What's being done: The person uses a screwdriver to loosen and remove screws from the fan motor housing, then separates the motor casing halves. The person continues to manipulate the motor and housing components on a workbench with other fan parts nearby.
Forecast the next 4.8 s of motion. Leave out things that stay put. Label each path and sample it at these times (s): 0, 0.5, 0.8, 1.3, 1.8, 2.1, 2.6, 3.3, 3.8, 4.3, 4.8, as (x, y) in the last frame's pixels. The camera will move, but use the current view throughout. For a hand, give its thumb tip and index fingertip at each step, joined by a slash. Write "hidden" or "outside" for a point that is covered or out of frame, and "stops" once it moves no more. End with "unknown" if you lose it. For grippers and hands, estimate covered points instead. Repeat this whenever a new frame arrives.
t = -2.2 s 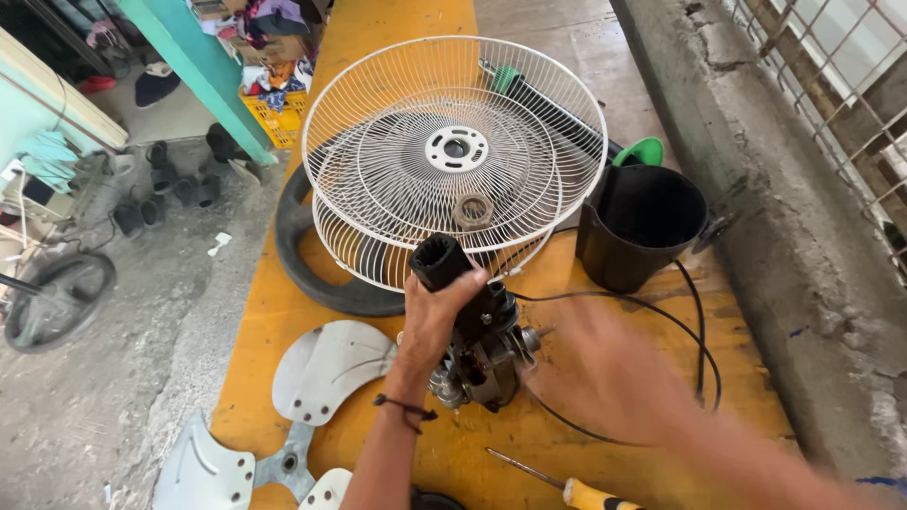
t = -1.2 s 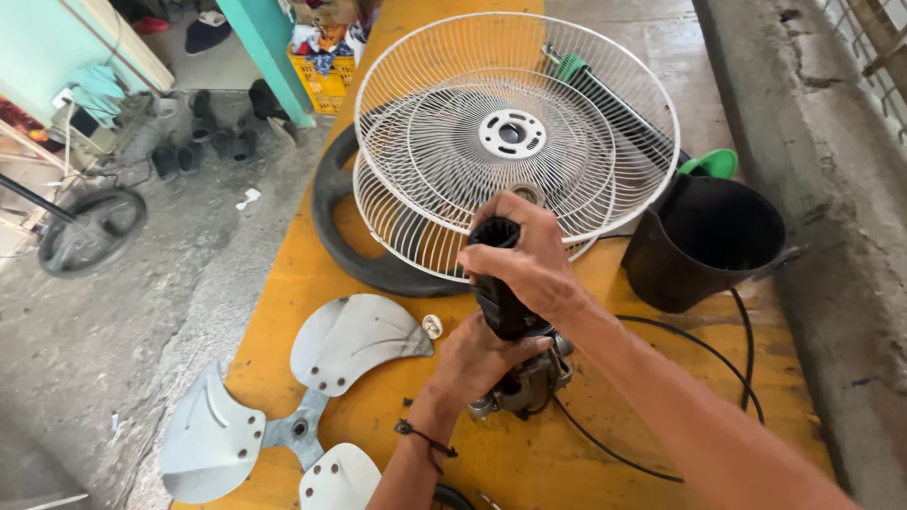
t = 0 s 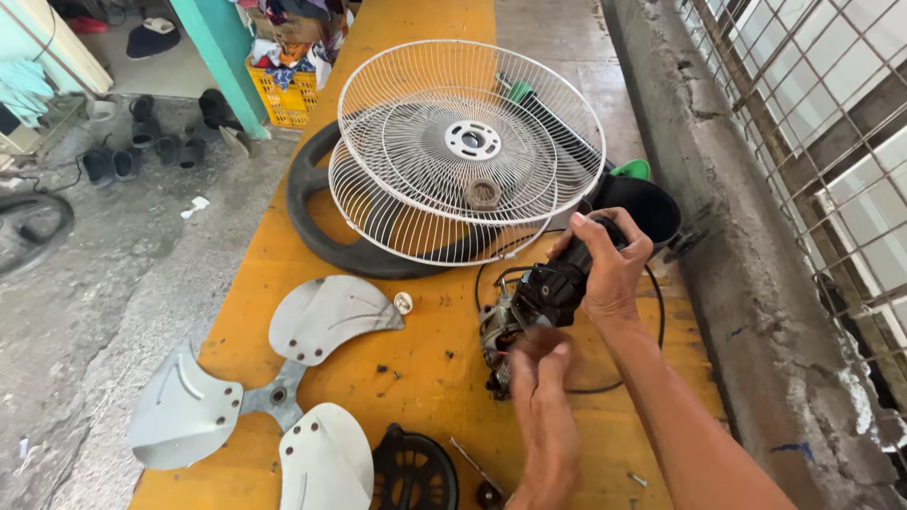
fan motor with black plastic neck and cord: (536, 305) (552, 316) (548, 325) (543, 321) (548, 318) (545, 309) (546, 309) (549, 308) (557, 308) (549, 310) (548, 309)
left hand: (555, 347)/(551, 335) (520, 267)/(562, 274) (527, 280)/(566, 285) (560, 354)/(564, 345) (577, 345)/(532, 274) (579, 335)/(527, 270) (573, 335)/(534, 276) (583, 306)/(538, 274) (589, 335)/(545, 277) (582, 334)/(539, 278) (582, 334)/(536, 277)
right hand: (578, 218)/(578, 228) (597, 259)/(592, 266) (610, 251)/(596, 267) (598, 236)/(587, 251) (603, 244)/(588, 253) (623, 259)/(605, 252) (617, 241)/(592, 248) (615, 226)/(600, 245) (598, 222)/(588, 243) (579, 211)/(568, 236) (573, 204)/(564, 226)

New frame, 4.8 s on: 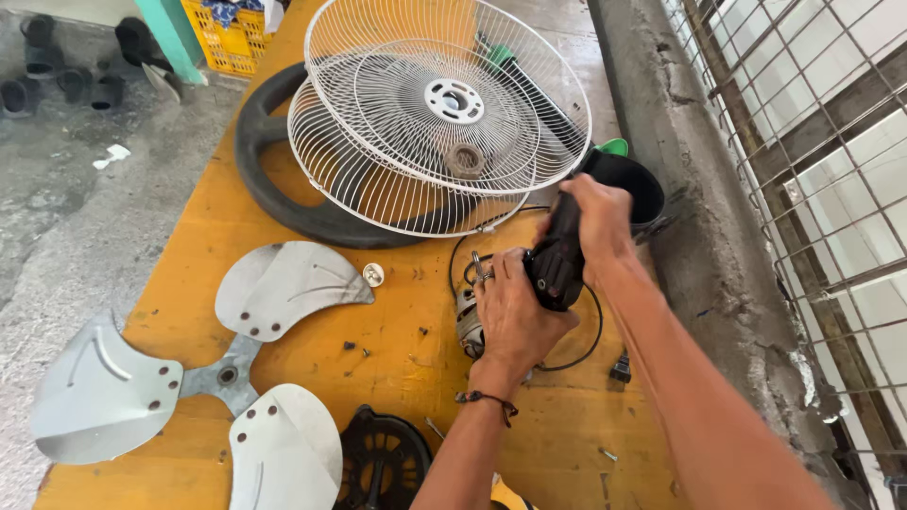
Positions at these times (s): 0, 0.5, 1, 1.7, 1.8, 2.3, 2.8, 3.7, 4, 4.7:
fan motor with black plastic neck and cord: (539, 283) (540, 282) (523, 279) (483, 309) (484, 305) (498, 304) (498, 292) (513, 301) (506, 304) (518, 285)
left hand: (570, 310)/(527, 251) (571, 302)/(527, 250) (557, 309)/(516, 249) (501, 311)/(490, 267) (506, 298)/(489, 266) (519, 307)/(511, 275) (517, 301)/(491, 259) (535, 263)/(528, 237) (523, 263)/(520, 248) (500, 252)/(518, 249)
right hand: (573, 176)/(562, 198) (566, 170)/(560, 189) (557, 168)/(544, 192) (435, 232)/(463, 209) (437, 233)/(463, 208) (512, 274)/(511, 254) (530, 244)/(506, 232) (555, 257)/(513, 231) (548, 262)/(507, 235) (498, 227)/(521, 193)

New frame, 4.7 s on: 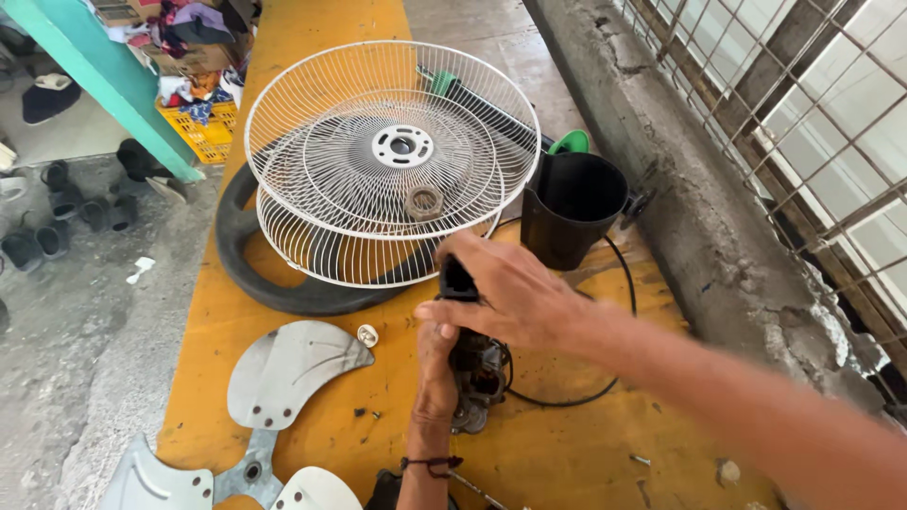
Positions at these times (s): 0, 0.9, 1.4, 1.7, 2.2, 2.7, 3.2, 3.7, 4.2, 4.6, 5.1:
fan motor with black plastic neck and cord: (471, 354) (469, 356) (454, 347) (448, 343) (442, 343) (441, 330) (445, 335) (433, 335) (437, 331) stops
yellow and black screwdriver: (488, 497) (488, 497) (559, 499) (584, 410) (569, 397) (557, 378) (561, 371) (558, 373) (527, 401) (514, 441) (528, 419)
left hand: (450, 320)/(477, 303) (441, 311)/(459, 295) (383, 292)/(438, 279) (381, 287)/(434, 275) (371, 279)/(435, 276) (370, 267)/(439, 273) (377, 274)/(439, 273) (366, 267)/(429, 267) (374, 256)/(425, 257) (381, 246)/(433, 254) (374, 248)/(435, 254)
right hand: (416, 318)/(442, 266) (553, 493)/(554, 462) outside/(565, 485) (593, 453)/(584, 387) (580, 435)/(560, 372) (569, 399)/(558, 362) (578, 400)/(572, 353) (572, 394)/(564, 333) (546, 417)/(534, 366) (521, 450)/(527, 400) (541, 432)/(550, 375)

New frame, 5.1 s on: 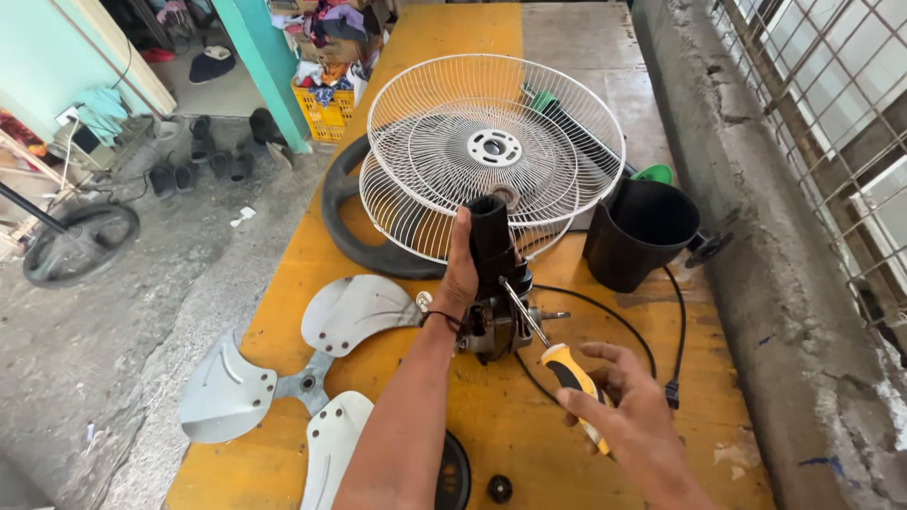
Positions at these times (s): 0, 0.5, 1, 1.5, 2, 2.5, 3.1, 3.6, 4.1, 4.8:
yellow and black screwdriver: (558, 363) (541, 364) (551, 367) (559, 372) (567, 371) (556, 375) (564, 381) (549, 389) (538, 389) (564, 440)
left hand: (461, 205)/(507, 226) (447, 194)/(501, 218) (455, 196)/(502, 221) (457, 195)/(505, 221) (458, 205)/(505, 230) (454, 211)/(504, 230) (453, 214)/(504, 234) (453, 213)/(503, 237) (454, 210)/(504, 235) (473, 219)/(496, 216)
right hand: (566, 391)/(586, 352) (545, 411)/(548, 349) (563, 396)/(570, 377) (583, 390)/(564, 380) (587, 392)/(583, 372) (558, 408)/(572, 373) (582, 396)/(589, 373) (581, 384)/(552, 379) (564, 404)/(547, 407) (571, 447)/(579, 433)

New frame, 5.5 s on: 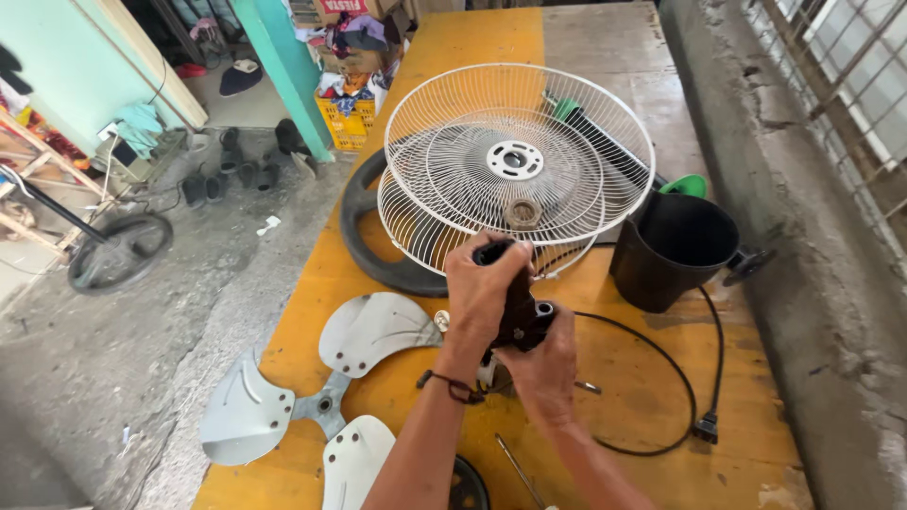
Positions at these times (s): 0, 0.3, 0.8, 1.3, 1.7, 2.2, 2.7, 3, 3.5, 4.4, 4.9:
fan motor with black plastic neck and cord: (514, 323) (498, 331) (521, 324) (527, 310) (528, 307) (536, 309) (541, 315) (541, 320) (539, 320) (541, 329) (566, 317)
left hand: (524, 239)/(520, 243) (452, 233)/(460, 244) (509, 255)/(497, 249) (526, 227)/(525, 238) (515, 229)/(494, 222) (522, 211)/(519, 214) (530, 218)/(532, 231) (532, 217)/(534, 227) (537, 217)/(540, 231) (527, 229)/(530, 235) (582, 201)/(570, 226)
right hand: (490, 332)/(538, 302) (484, 341)/(520, 292) (500, 317)/(534, 281) (507, 313)/(540, 270) (512, 313)/(538, 262) (513, 304)/(546, 276) (525, 303)/(542, 281) (527, 305)/(543, 283) (525, 306)/(542, 282) (529, 310)/(534, 290) (537, 305)/(548, 284)

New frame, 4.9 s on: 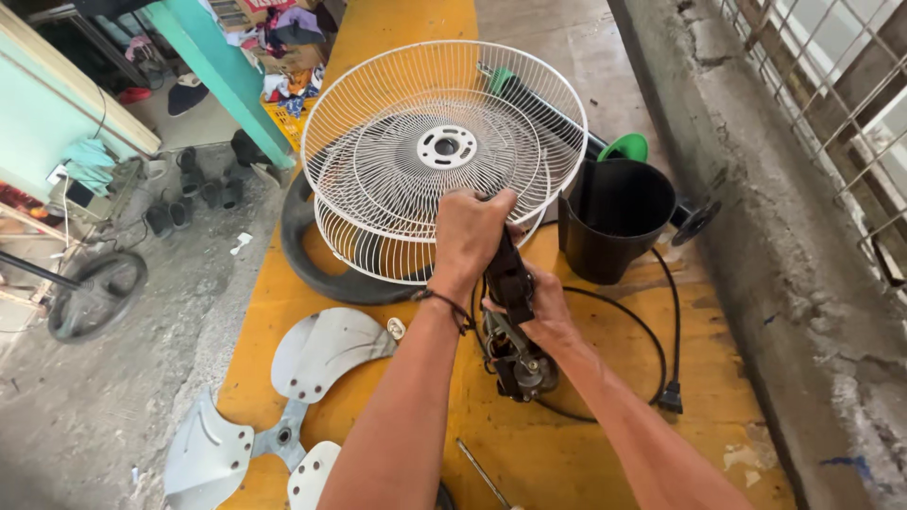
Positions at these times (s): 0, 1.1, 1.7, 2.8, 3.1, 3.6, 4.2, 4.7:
fan motor with black plastic neck and cord: (513, 315) (507, 313) (469, 328) (465, 332) (460, 334) (451, 338) (444, 331) (455, 329)
yellow and black screwdriver: (489, 479) (489, 479) (489, 479) (512, 499) (601, 316) (550, 279) (512, 285) (573, 272)
left hand: (505, 194)/(499, 222) (495, 194)/(480, 225) (432, 238)/(432, 248) (391, 238)/(404, 249) (383, 241)/(395, 252) (356, 262)/(368, 271) (356, 262)/(370, 268) (351, 262)/(362, 270)
right hand: (488, 304)/(498, 280) (484, 304)/(498, 283) (469, 311)/(477, 280) outside/(574, 483) (584, 328)/(592, 295) (521, 267)/(543, 267) (500, 287)/(516, 277) (532, 264)/(545, 265)

